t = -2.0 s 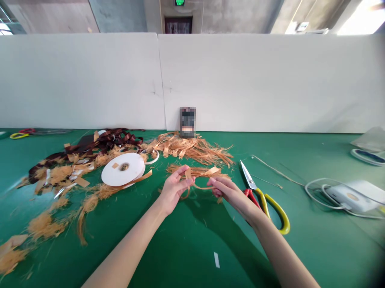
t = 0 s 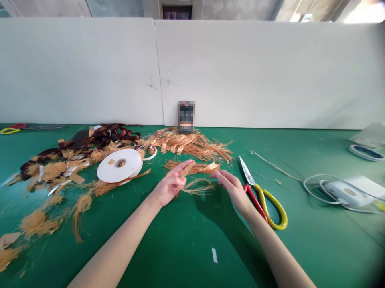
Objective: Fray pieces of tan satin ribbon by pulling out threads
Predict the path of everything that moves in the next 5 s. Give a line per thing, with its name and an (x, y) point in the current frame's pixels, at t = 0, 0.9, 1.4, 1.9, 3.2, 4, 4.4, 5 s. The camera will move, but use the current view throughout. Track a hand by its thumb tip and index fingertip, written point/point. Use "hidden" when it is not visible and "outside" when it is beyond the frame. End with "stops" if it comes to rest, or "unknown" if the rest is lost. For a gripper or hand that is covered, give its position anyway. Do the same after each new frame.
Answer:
partly frayed tan satin ribbon piece: (190, 181) (193, 178) (198, 181) (196, 177) (203, 181) (204, 174) (208, 176) (203, 174)
left hand: (183, 184)/(192, 162) (192, 184)/(196, 165) (190, 197)/(201, 170) (191, 192)/(197, 164) (196, 202)/(204, 170) (181, 182)/(191, 178) (187, 187)/(192, 189) (176, 183)/(189, 185)
right hand: (217, 171)/(213, 179) (230, 175)/(230, 181) (238, 169)/(244, 171) (209, 180)/(210, 179) (208, 175)/(208, 185) (226, 166)/(222, 168) (228, 166)/(222, 167) (230, 165)/(225, 169)

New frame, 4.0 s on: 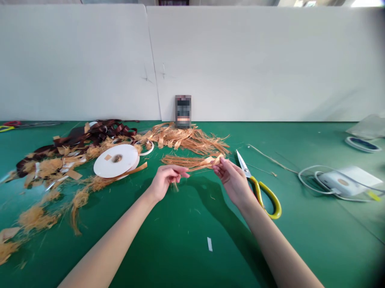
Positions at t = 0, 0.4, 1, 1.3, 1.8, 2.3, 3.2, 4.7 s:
partly frayed tan satin ribbon piece: (200, 167) (203, 169) (199, 167) (209, 167) (201, 169) (196, 175) stops
left hand: (177, 175)/(187, 172) (182, 180)/(188, 182) (172, 176)/(184, 177) (161, 184)/(177, 176) (198, 178)/(197, 174) (197, 177)/(193, 175) (195, 174)/(190, 180) (196, 175)/(193, 182)
right hand: (221, 158)/(217, 161) (223, 158)/(218, 160) (225, 158)/(221, 161) (233, 154)/(232, 158) (203, 171)/(203, 168) (195, 178)/(197, 179) (196, 179)/(196, 185) (197, 180)/(198, 184)

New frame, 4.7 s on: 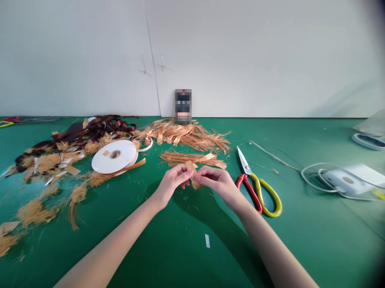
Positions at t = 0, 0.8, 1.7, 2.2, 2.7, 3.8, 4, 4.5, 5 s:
partly frayed tan satin ribbon piece: (193, 174) (191, 172) (191, 170) (197, 173) (199, 172) (217, 135) (221, 120) (224, 124) (235, 130)
left hand: (194, 171)/(192, 179) (189, 167)/(188, 174) (189, 169)/(182, 168) (199, 179)/(189, 175) (192, 171)/(189, 181) (141, 149)/(137, 156) (144, 148)/(141, 156) (145, 149)/(141, 154) (149, 149)/(145, 154)
right hand: (195, 177)/(196, 181) (195, 177)/(198, 172) (204, 170)/(204, 162) (196, 173)/(202, 160) (203, 169)/(209, 154) (231, 131)/(233, 121) (238, 109)/(235, 99) (231, 112)/(230, 106) (255, 109)/(258, 102)

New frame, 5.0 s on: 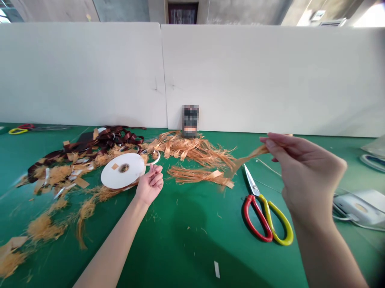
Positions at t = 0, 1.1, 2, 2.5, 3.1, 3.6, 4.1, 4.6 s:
partly frayed tan satin ribbon piece: (247, 158) (219, 189) (205, 195) (202, 195) (201, 189) (205, 189) stops
right hand: (268, 142)/(271, 135) (230, 177)/(230, 173) (209, 182)/(208, 179) (212, 182)/(210, 177) (216, 178)/(216, 174) (220, 178)/(220, 174) (215, 179)/(214, 176) (216, 178)/(216, 175)

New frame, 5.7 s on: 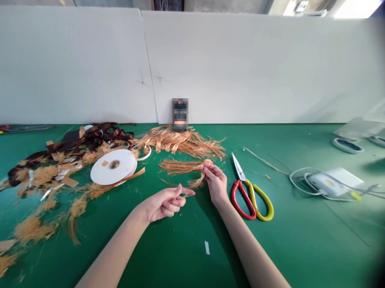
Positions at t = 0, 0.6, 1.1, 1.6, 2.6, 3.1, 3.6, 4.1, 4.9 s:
partly frayed tan satin ribbon piece: (198, 181) (193, 177) (191, 179) (191, 175) (193, 181) (192, 178) (194, 171) stops
left hand: (183, 187)/(190, 194) (169, 174)/(164, 182) (180, 182)/(182, 186) (170, 173)/(165, 184) (182, 184)/(178, 192) (170, 172)/(166, 182) (167, 170)/(166, 180) (154, 167)/(145, 170) (178, 183)/(175, 192)
right hand: (204, 167)/(204, 165) (203, 168)/(200, 162) (209, 166)/(201, 159) (213, 164)/(203, 159) (200, 169)/(200, 158) (200, 169)/(203, 158) (215, 164)/(215, 158) (216, 164)/(220, 159) (220, 163)/(224, 159)

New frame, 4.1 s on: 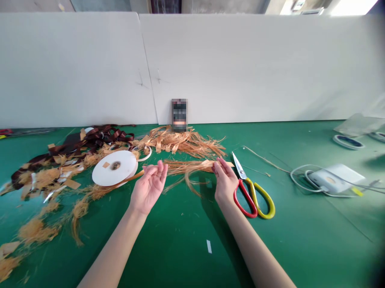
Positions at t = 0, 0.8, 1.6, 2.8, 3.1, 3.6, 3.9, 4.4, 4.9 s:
left hand: (154, 167)/(146, 170) (179, 182)/(175, 191) (181, 187)/(181, 187) (157, 168)/(152, 175) (162, 170)/(160, 173) (165, 170)/(166, 180) (157, 167)/(155, 177) (180, 180)/(179, 187) (158, 169)/(151, 173)
right hand: (216, 163)/(220, 158) (220, 162)/(224, 158) (216, 163)/(219, 157) (215, 163)/(219, 158) (215, 163)/(216, 156) (226, 159)/(212, 154) (222, 159)/(207, 154) stops

